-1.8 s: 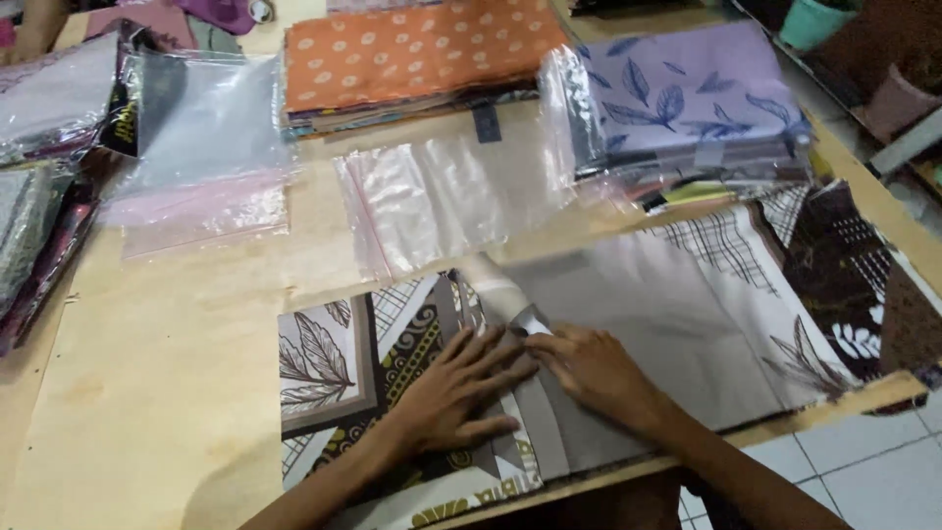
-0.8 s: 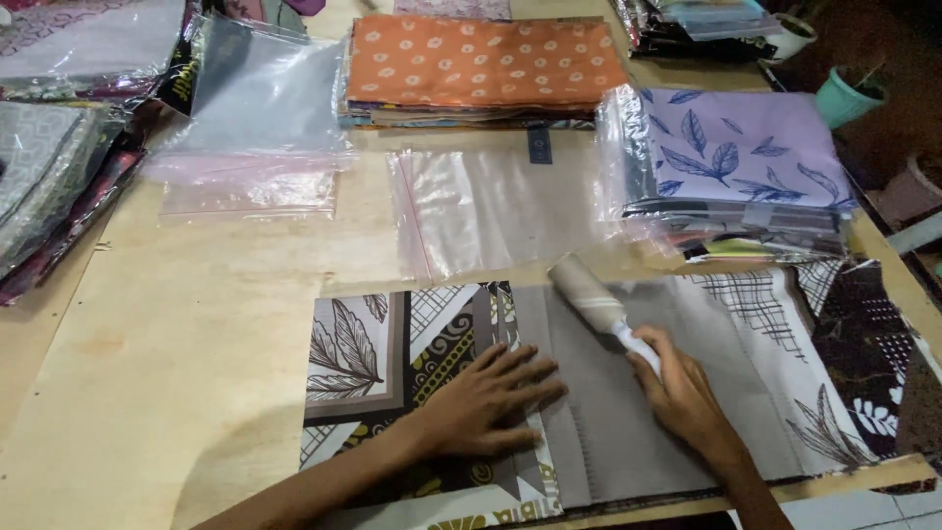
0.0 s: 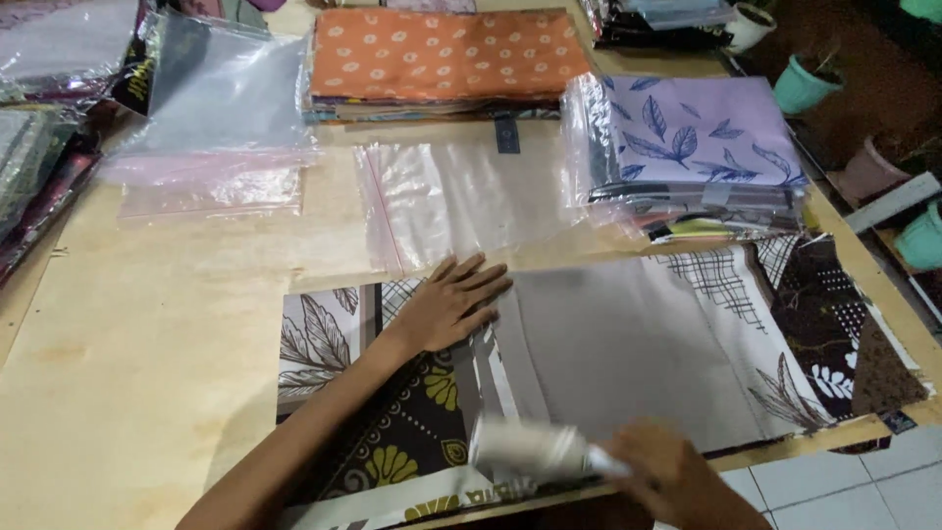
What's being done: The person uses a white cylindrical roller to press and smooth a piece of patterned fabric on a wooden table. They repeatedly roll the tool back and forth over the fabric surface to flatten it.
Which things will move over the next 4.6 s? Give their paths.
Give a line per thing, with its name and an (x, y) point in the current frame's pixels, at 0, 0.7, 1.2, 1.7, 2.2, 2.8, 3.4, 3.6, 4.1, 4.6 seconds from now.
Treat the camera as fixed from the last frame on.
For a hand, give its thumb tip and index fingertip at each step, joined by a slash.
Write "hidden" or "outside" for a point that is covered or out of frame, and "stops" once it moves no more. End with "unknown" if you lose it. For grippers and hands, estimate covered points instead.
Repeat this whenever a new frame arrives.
white lint roller: (542, 449) (582, 308) (571, 275) (326, 355) (294, 287) (226, 361) (211, 347) (187, 352) (145, 333) (235, 313)
grey and brown patterned fabric: (596, 368) (596, 368) (596, 368) (596, 368) (596, 368) (576, 353) (568, 357) (550, 360) (527, 373) (527, 373)
left hand: (495, 314)/(512, 280) (484, 294)/(483, 264) (441, 368)/(445, 314) (443, 510)/(457, 439) (337, 472)/(319, 406) (303, 478)/(274, 439) (276, 480)/(264, 459) (242, 485)/(229, 468) (237, 478)/(215, 433) (318, 522)/(328, 450)
right hand: (604, 478)/(597, 455) (620, 376)/(612, 363) (601, 333)/(589, 310) (384, 352)/(357, 336) (348, 306)/(335, 286) (299, 332)/(274, 332) (292, 322)/(278, 325) (266, 328)/(248, 324) (242, 335)/(197, 315) (289, 320)/(284, 297)

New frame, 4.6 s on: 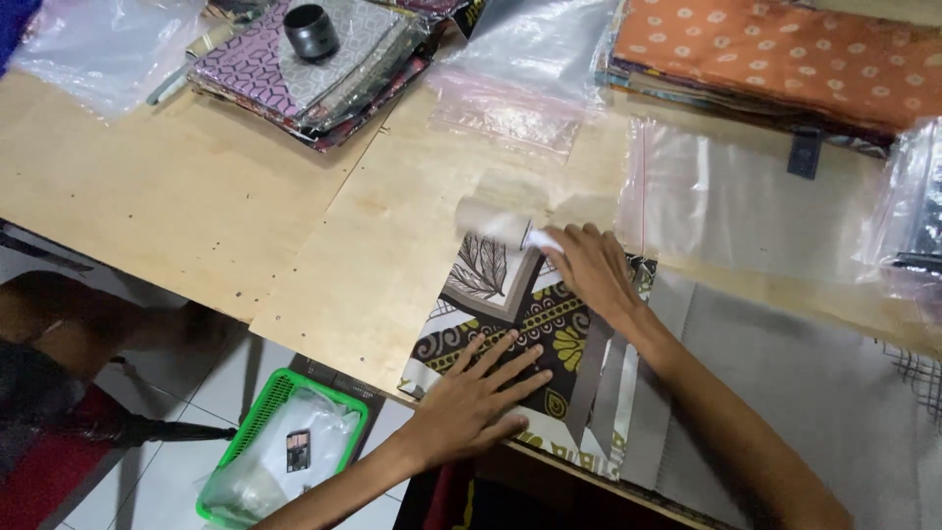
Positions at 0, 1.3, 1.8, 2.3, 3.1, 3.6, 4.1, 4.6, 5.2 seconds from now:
white lint roller: (503, 227) (722, 327) (775, 312) (844, 332) (759, 321) (862, 350) (879, 367) (759, 333) (738, 338)
left hand: (533, 424)/(553, 373) (638, 336)/(639, 290) (675, 281)/(675, 274) (675, 279)/(674, 273) (674, 277)/(681, 277) stops
right hand: (543, 251)/(543, 230) (720, 406)/(704, 395) (747, 390)/(729, 377) (799, 390)/(789, 382) (740, 390)/(729, 374) (819, 424)/(804, 406) (837, 433)/(826, 415) (747, 411)/(738, 394) (732, 423)/(723, 404)

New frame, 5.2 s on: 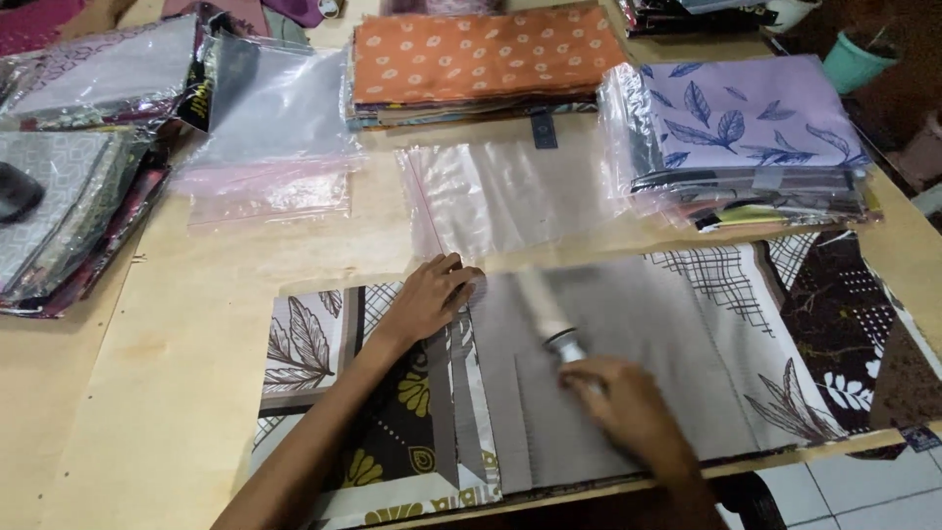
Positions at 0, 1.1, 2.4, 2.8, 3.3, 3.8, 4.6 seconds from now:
white lint roller: (546, 312) (588, 404) (656, 337) (356, 355) (303, 310) (315, 276) (320, 493)
left hand: (474, 286)/(482, 278) (488, 353)/(485, 299) (471, 450)/(455, 365) (452, 499)/(458, 425) (392, 455)/(396, 384) (380, 453)/(382, 382) (330, 277)/(356, 265)
right hand: (572, 388)/(560, 375) (599, 516)/(572, 512) (665, 421)/(691, 399) (422, 357)/(400, 335) (366, 315)/(344, 292) (364, 283)/(355, 262) (385, 456)/(352, 450)

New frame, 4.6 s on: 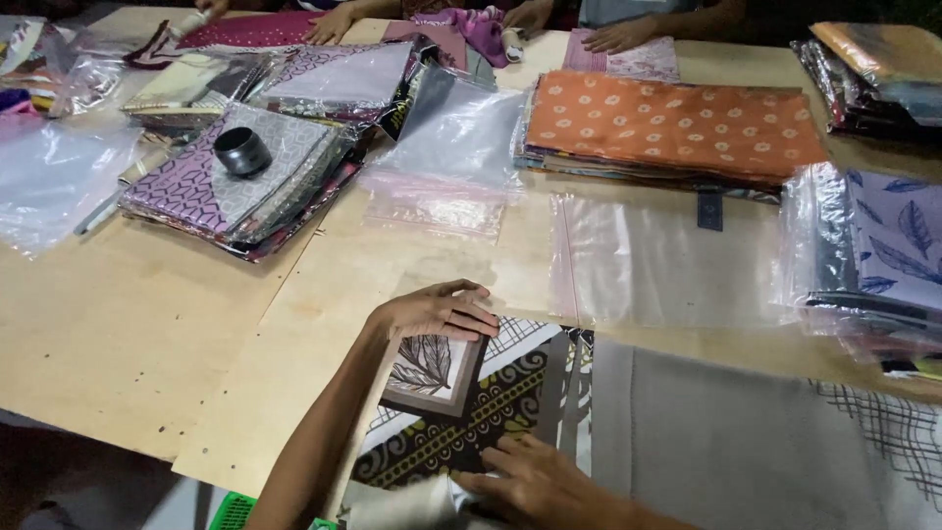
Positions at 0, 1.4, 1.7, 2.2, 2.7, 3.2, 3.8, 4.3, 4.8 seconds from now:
white lint roller: (412, 505) (437, 300) (438, 304) (446, 315) (397, 502) outside (403, 476) (424, 318) (426, 329)
left hand: (475, 306)/(494, 298) (478, 500)/(496, 437) (479, 502)/(497, 439) (482, 306)/(488, 306) (468, 295)/(486, 286) (467, 298)/(482, 287) (460, 290)/(466, 276) (457, 487)/(471, 426) (444, 348)/(449, 350)
right hand: (478, 494)/(449, 475) (485, 328)/(476, 301) (481, 322)/(475, 301) (501, 355)/(486, 323) (508, 492)/(448, 478) outside/(453, 508) (483, 486)/(455, 469) (472, 333)/(462, 315) (490, 360)/(474, 326)

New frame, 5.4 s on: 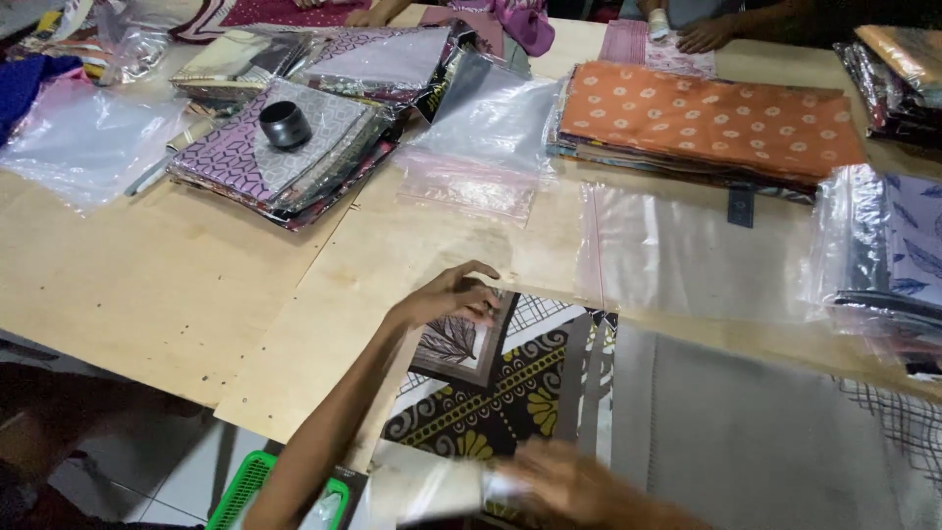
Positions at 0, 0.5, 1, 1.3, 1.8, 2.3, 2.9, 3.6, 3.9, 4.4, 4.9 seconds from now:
white lint roller: (439, 489) (461, 293) (528, 324) (656, 380) (680, 408) (748, 492) outside outside (708, 391) (750, 392) outside
left hand: (491, 294)/(500, 283) (497, 448)/(510, 388) (491, 401)/(475, 343) (510, 417)/(500, 360) (613, 498)/(609, 417) (609, 496)/(612, 412) (603, 492)/(610, 412) (623, 415)/(613, 340) (598, 394)/(588, 325) stops
right hand: (514, 490)/(502, 466) (510, 313)/(498, 289) (552, 412)/(532, 407) (666, 459)/(656, 460) (689, 498)/(668, 492) outside outside outside (719, 472)/(703, 454) (753, 470)/(739, 449) outside

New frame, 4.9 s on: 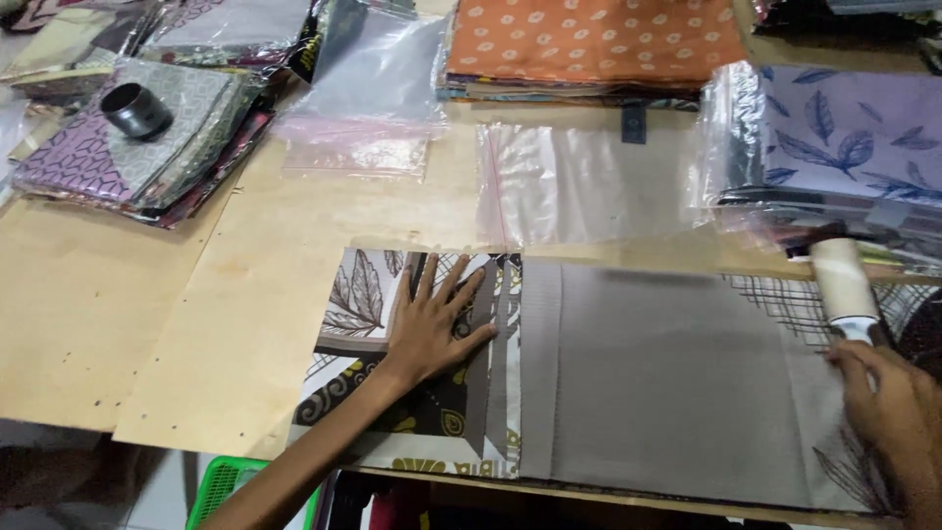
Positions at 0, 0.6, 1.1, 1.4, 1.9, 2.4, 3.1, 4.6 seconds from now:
white lint roller: (846, 291) (919, 338) (852, 396) outside (513, 324) (478, 325) (497, 276) (479, 292)
left hand: (495, 332)/(483, 267) (497, 334)/(490, 267) (499, 333)/(494, 265) (498, 333)/(492, 267) (532, 479)/(556, 413) stops
right hand: (842, 355)/(828, 352) (915, 408)/(901, 395) (847, 479)/(844, 457) outside (575, 352)/(556, 323) (529, 335)/(523, 310) (548, 301)/(540, 276) (538, 321)/(527, 293)

